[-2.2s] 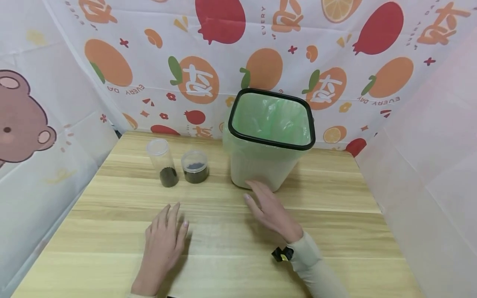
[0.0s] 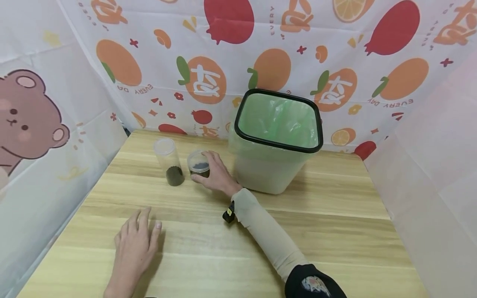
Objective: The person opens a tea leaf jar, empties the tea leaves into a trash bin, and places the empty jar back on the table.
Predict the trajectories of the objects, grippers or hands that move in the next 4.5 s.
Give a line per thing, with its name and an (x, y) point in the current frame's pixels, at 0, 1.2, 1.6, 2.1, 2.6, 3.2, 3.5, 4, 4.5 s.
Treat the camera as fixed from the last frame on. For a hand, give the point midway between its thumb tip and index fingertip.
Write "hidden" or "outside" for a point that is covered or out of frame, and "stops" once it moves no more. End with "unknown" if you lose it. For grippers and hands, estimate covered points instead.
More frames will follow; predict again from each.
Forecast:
wide clear plastic jar: (199, 169) (206, 171) (211, 173) (218, 179) (233, 183) (248, 188) (251, 192) (255, 197) (253, 200)
clear plastic jar lid: (198, 160) (206, 160) (213, 163) (222, 170) (241, 175) (259, 182) (261, 185) (268, 188) (266, 188)
left hand: (139, 216) (151, 212) (163, 204) (184, 195) (206, 188) (231, 191) (237, 191) (240, 194) (241, 197)
right hand: (183, 164) (191, 163) (197, 166) (207, 173) (226, 176) (244, 182) stops

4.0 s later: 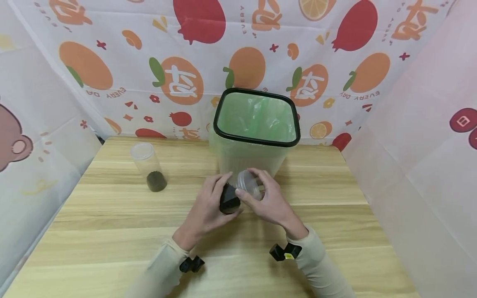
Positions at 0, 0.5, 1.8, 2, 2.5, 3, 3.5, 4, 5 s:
wide clear plastic jar: (238, 195) (236, 197) (231, 202) (232, 204) (236, 198) (236, 198) (236, 197) (237, 199) (230, 199)
clear plastic jar lid: (250, 185) (247, 185) (245, 198) (247, 201) (250, 192) (249, 189) (248, 188) (250, 194) (288, 189)
right hand: (229, 181) (228, 180) (221, 196) (225, 202) (232, 184) (228, 183) (225, 188) (229, 200) (267, 192)

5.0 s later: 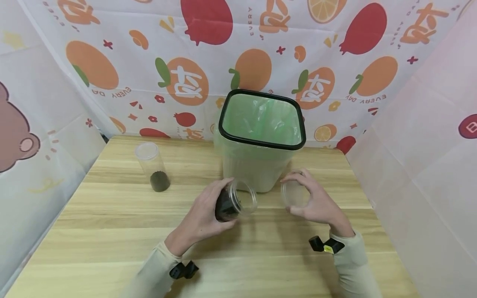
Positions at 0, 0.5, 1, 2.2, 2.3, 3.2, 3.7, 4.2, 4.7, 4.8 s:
wide clear plastic jar: (235, 201) (233, 202) (229, 203) (220, 182) (218, 179) (219, 143) (227, 129) (236, 125) (240, 122) (241, 121)
clear plastic jar lid: (295, 193) (306, 194) (313, 200) (317, 203) stops
left hand: (222, 201) (219, 201) (215, 203) (208, 183) (206, 179) (205, 145) (212, 132) (221, 128) (228, 121) (229, 120)
right hand: (271, 195) (288, 192) (297, 198) (300, 180) (300, 178) (307, 156) (303, 147) (303, 145) (296, 140) (293, 139)

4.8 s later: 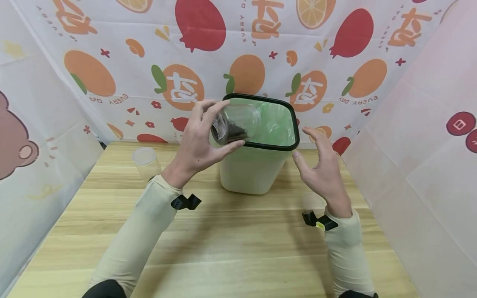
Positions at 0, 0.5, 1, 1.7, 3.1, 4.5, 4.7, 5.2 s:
left hand: (223, 122) (226, 122) (228, 120) (230, 119) (234, 118) (217, 119) (211, 119) (201, 124)
right hand: (286, 140) (264, 135) (252, 131) (240, 127) (233, 124) stops

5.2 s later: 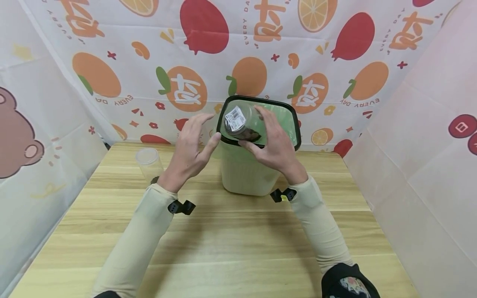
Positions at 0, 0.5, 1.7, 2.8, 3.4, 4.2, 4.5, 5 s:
left hand: (204, 124) (201, 127) (197, 128) (231, 115) (231, 106) (233, 111) stops

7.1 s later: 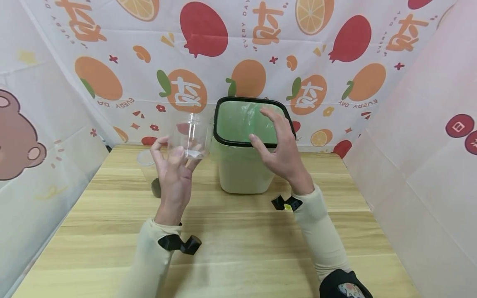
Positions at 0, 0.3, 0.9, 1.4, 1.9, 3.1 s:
wide clear plastic jar: (190, 137) (190, 158) (221, 191) (240, 204) (258, 207) (277, 204)
left hand: (162, 142) (172, 159) (206, 190) (229, 202) (248, 206) (266, 202)
right hand: (243, 123) (246, 136) (252, 167) (269, 184) (280, 194) (305, 201)

